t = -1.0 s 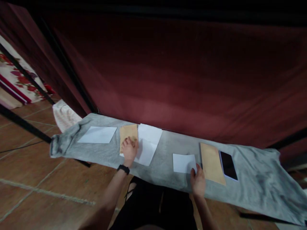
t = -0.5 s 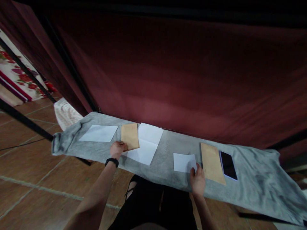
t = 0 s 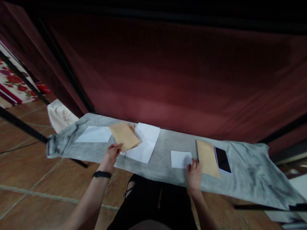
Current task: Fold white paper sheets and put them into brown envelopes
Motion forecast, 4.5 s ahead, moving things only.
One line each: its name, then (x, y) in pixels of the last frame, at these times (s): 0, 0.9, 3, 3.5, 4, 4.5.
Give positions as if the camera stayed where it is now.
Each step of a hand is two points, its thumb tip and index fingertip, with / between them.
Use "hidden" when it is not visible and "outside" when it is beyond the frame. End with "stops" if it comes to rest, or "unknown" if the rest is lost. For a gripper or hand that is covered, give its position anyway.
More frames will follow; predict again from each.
brown envelope: (124, 137) (164, 157) (174, 178) (177, 182) (167, 166) (156, 163)
left hand: (123, 144)/(117, 146) (168, 170)/(162, 170) (171, 191)/(186, 180) (171, 189)/(187, 182) (165, 174)/(174, 159) (155, 171)/(158, 154)
right hand: (190, 165)/(192, 160) (174, 166)/(172, 164) (185, 181)/(181, 174) (172, 179)/(173, 172) (188, 169)/(183, 168) (188, 162)/(192, 159)

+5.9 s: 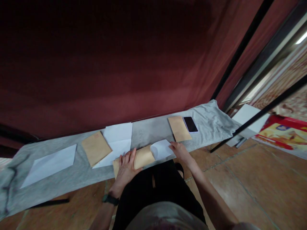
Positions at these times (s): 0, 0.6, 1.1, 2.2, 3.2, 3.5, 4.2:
brown envelope: (135, 160) (142, 156) (142, 155) (154, 132) (149, 136) stops
left hand: (139, 166)/(135, 149) (146, 163)/(143, 145) (146, 161)/(145, 144) (154, 149)/(149, 141) (142, 149)/(143, 143) (151, 137)/(152, 131) (155, 135)/(157, 130)
right hand: (170, 147)/(170, 150) (156, 151)/(156, 157) (162, 151)/(160, 152) (161, 145)/(161, 145) (157, 148)/(153, 144) stops

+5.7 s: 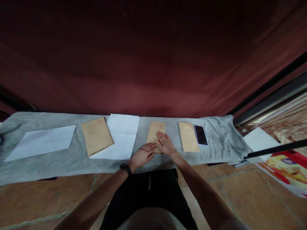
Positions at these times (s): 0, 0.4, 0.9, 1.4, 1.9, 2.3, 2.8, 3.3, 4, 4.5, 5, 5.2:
brown envelope: (156, 137) (156, 137) (157, 136) (157, 136) (157, 137) (158, 134) (164, 137) (160, 138) stops
left hand: (154, 155)/(158, 148) (152, 150)/(156, 146) (155, 138)/(159, 132) (149, 150)/(151, 145) (148, 150)/(148, 145) (153, 147)/(153, 142) unknown
right hand: (157, 142)/(157, 134) (155, 158)/(154, 147) (158, 154)/(155, 149) (159, 152)/(156, 147) (154, 160)/(155, 151) (155, 155)/(155, 147) (165, 148)/(161, 153) (160, 160)/(159, 151) (161, 160)/(160, 150) (165, 156)/(161, 154) (163, 147)/(160, 141) (160, 139)/(160, 132)

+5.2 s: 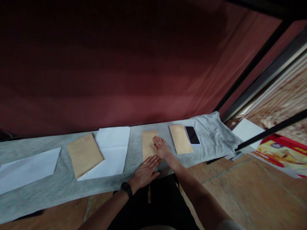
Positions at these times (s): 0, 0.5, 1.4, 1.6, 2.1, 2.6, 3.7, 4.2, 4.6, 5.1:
brown envelope: (151, 146) (151, 146) (152, 146) (152, 146) (152, 146) (152, 145) (180, 138) stops
left hand: (159, 174)/(161, 161) (160, 174)/(162, 162) (154, 178)/(154, 163) (152, 178)/(152, 164) (152, 175)/(151, 164) (149, 164)/(151, 161) (147, 163)/(148, 158) stops
right hand: (153, 146)/(152, 139) (153, 146)/(152, 140) (162, 171)/(160, 160) (158, 172)/(158, 161) (164, 169)/(162, 160) (161, 156)/(161, 157) (184, 148)/(185, 152) (179, 148)/(178, 150) (168, 138)/(170, 138) (168, 140)/(168, 140)

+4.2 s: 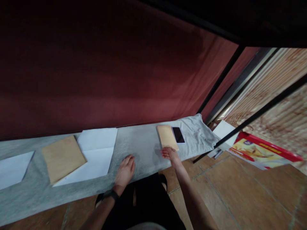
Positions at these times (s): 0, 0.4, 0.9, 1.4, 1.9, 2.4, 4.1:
white paper sheet: (97, 149) (97, 149) (97, 149) (97, 149) (97, 153) (99, 154) (137, 149)
left hand: (134, 163)/(136, 159) (133, 164)/(136, 159) (133, 164)/(136, 159) (131, 165)/(135, 159) (112, 163)/(107, 158) (109, 164)/(110, 162) (132, 166)/(129, 158)
right hand: (165, 147)/(164, 149) (155, 138)/(157, 138) (156, 140)/(155, 140) (148, 162)/(145, 154) (149, 161)/(145, 154) (149, 161)/(146, 154) (152, 149)/(151, 143)

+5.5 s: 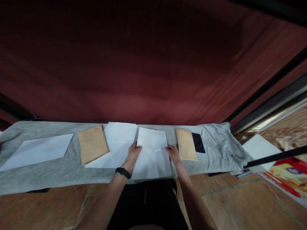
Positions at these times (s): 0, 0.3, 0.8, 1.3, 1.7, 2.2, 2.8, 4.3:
white paper sheet: (152, 151) (153, 140) (157, 124) (154, 149) stops
left hand: (143, 149)/(143, 143) (143, 137)/(140, 134) (140, 134)/(136, 134) (139, 157)/(137, 147) (152, 155)/(153, 145) (150, 150)/(148, 142) (158, 153)/(157, 145) (157, 150)/(157, 143)
right hand: (166, 147)/(165, 150) (168, 138)/(170, 141) (172, 136)/(172, 140) (169, 156)/(170, 159) (157, 149)/(155, 144) (158, 148)/(160, 141) (162, 149)/(165, 142) (158, 152)/(158, 145)

